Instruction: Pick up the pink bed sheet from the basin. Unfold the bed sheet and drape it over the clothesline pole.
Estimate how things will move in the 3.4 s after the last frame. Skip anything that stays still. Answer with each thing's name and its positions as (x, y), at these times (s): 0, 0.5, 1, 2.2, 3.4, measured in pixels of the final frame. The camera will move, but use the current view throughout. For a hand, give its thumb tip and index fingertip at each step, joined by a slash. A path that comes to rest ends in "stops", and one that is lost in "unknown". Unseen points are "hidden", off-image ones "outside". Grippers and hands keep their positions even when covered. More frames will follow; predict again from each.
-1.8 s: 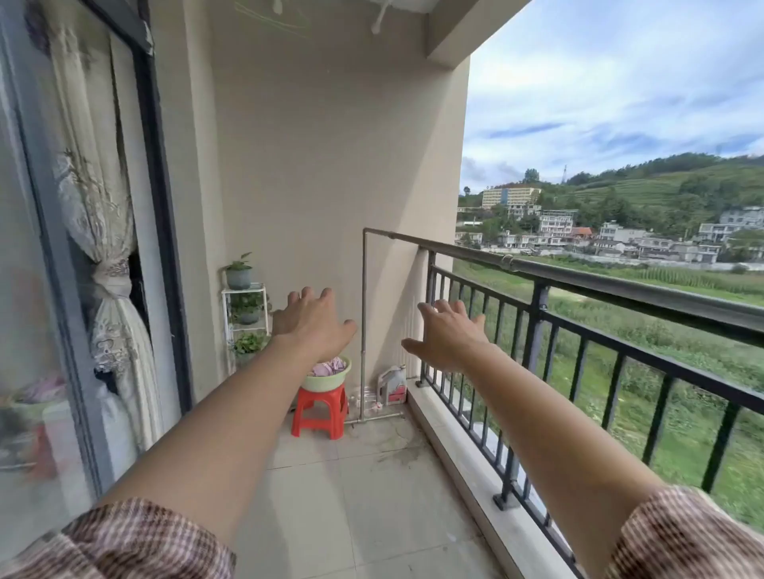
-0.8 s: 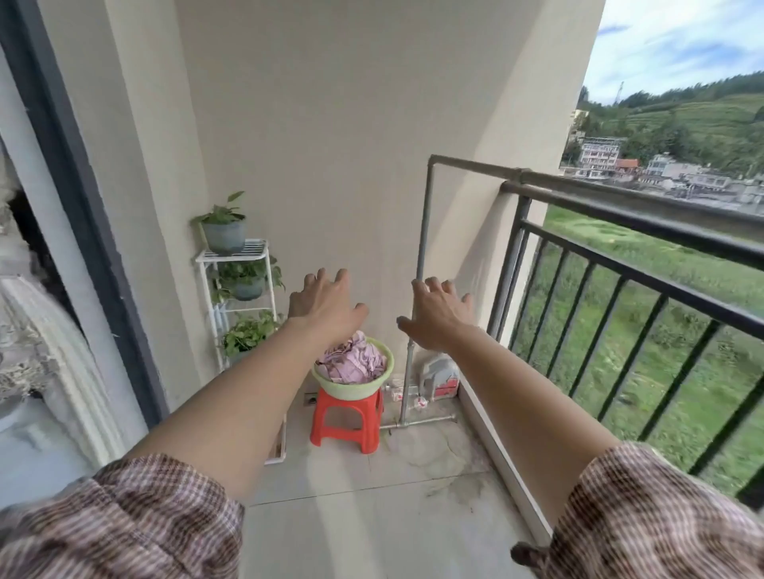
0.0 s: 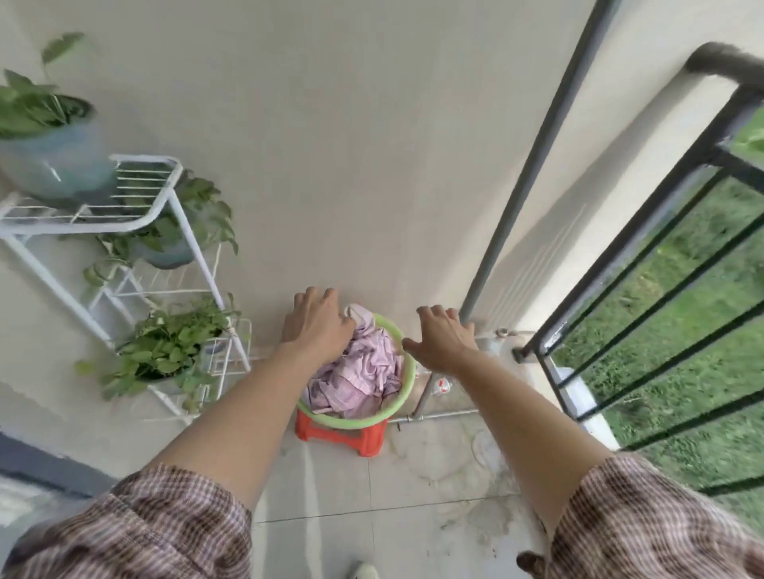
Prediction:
pink patterned bed sheet: (357, 372) (357, 372) (346, 363) (349, 277) (330, 88)
left hand: (351, 311)/(333, 297) (347, 337)/(339, 336) (346, 371)/(347, 372) (302, 171)/(313, 179) outside
right hand: (401, 339)/(420, 314) (385, 346)/(398, 341) (374, 363)/(375, 367) (396, 193)/(389, 198) outside

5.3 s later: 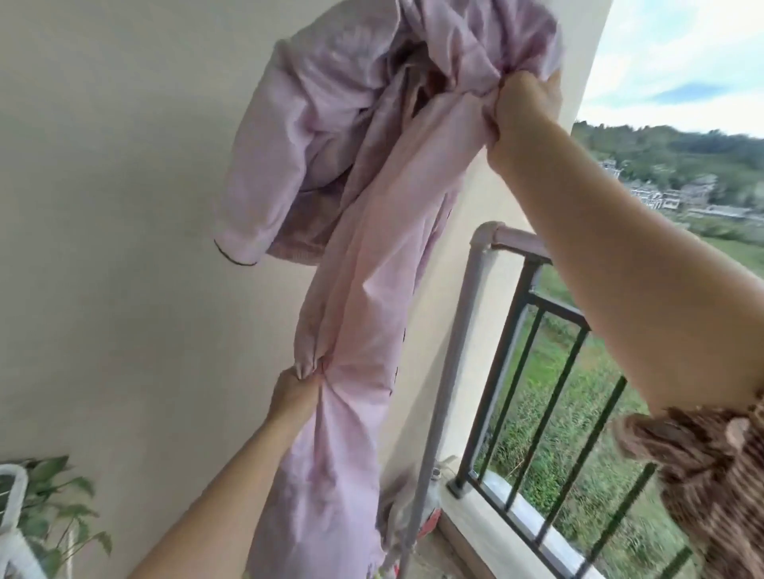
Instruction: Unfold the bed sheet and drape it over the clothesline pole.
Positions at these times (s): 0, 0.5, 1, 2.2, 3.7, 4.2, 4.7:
pink patterned bed sheet: (364, 263) (615, 329) outside outside hidden hidden outside

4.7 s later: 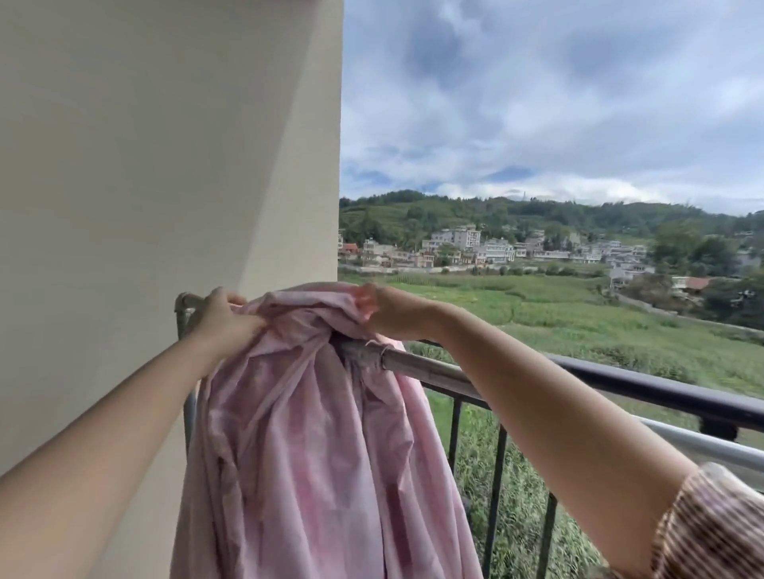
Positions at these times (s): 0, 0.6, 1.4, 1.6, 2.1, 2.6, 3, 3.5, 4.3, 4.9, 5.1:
pink patterned bed sheet: (316, 436) (293, 452) (324, 434) (354, 443) (338, 502) (333, 517) (365, 481) (416, 518) outside hidden hidden
left hand: (273, 315)/(252, 305) (304, 332)/(302, 339) (272, 214)/(280, 240) (278, 235)/(287, 253) (360, 328)/(353, 330) (388, 336)/(386, 346) (441, 314)/(413, 295) (472, 286)/(467, 267) unknown
right hand: (362, 321)/(357, 304) (374, 314)/(377, 324) (410, 279)/(403, 284) (429, 276)/(432, 282) (430, 337)/(421, 338) (419, 374)/(414, 353) (455, 301)/(443, 317) (540, 337)/(558, 328) outside unknown

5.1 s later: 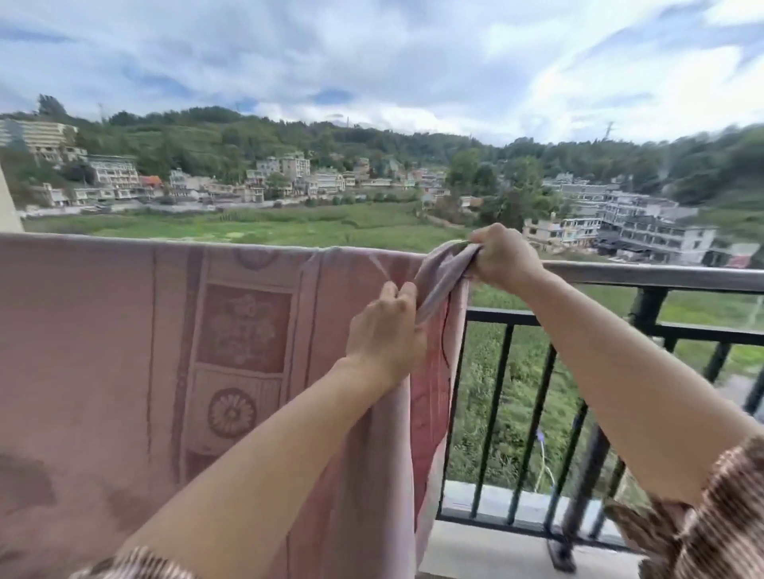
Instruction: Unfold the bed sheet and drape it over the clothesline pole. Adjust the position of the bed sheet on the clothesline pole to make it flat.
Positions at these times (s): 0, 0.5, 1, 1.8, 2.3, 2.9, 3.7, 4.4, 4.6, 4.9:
pink patterned bed sheet: (221, 388) (343, 413) (534, 409) (306, 398) (306, 398) (306, 398) outside outside outside outside
left hand: (414, 318)/(413, 305) (531, 284)/(515, 302) (712, 287)/(716, 312) (600, 327)/(599, 323) (202, 369)/(202, 338) outside outside outside outside outside
right hand: (469, 258)/(468, 267) (538, 247)/(529, 259) (666, 240)/(665, 239) (646, 252)/(620, 250) (279, 314)/(275, 287) outside outside outside outside outside

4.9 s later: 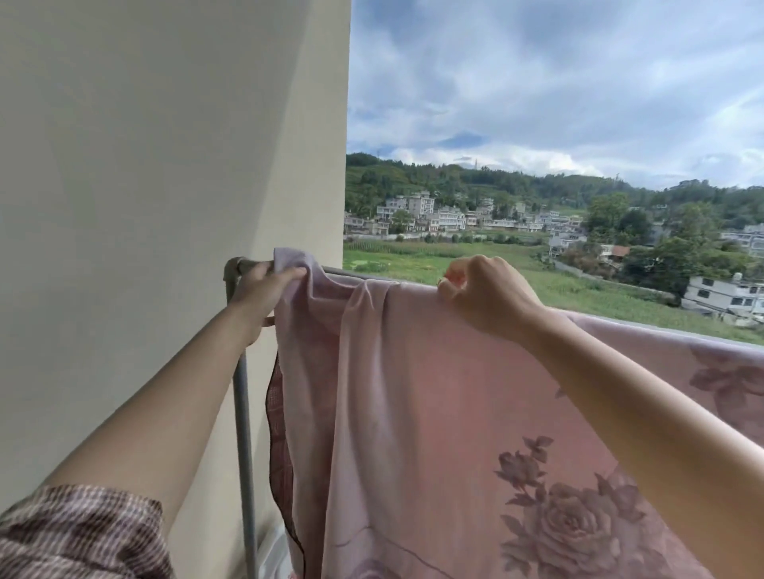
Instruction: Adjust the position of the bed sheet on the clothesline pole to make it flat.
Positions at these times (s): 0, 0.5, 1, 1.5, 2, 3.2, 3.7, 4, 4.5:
pink patterned bed sheet: (489, 436) (419, 427) (421, 436) (443, 421) (404, 493) (467, 440) (451, 429) (426, 425) (510, 447)
left hand: (308, 269)/(301, 266) (229, 262)/(237, 273) (275, 346)/(263, 343) (233, 441)/(243, 442) (172, 450)/(167, 454) (324, 258)/(325, 262) (309, 258)/(311, 249) (302, 278)/(319, 267) (492, 290)/(507, 279)
right hand: (446, 280)/(451, 292) (348, 274)/(374, 284) (360, 286)/(372, 273) (374, 438)/(365, 431) (383, 458)/(369, 455) (503, 283)/(513, 300) (445, 286)/(444, 267) (463, 294)/(455, 297) (611, 334)/(619, 323)

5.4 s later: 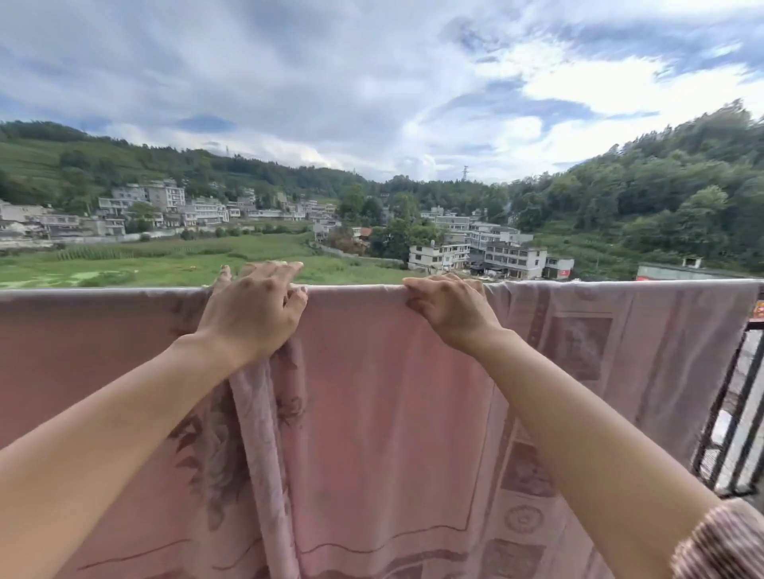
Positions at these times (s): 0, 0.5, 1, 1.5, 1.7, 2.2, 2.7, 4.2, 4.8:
pink patterned bed sheet: (370, 424) (528, 397) (635, 386) (736, 375) (755, 368) outside outside outside outside
left hand: (304, 287)/(299, 264) (519, 273)/(495, 292) (617, 284)/(592, 283) (727, 276)/(707, 290) outside/(745, 288) outside outside outside outside
right hand: (407, 296)/(402, 278) (530, 283)/(516, 287) (642, 295)/(629, 284) outside outside outside outside outside outside

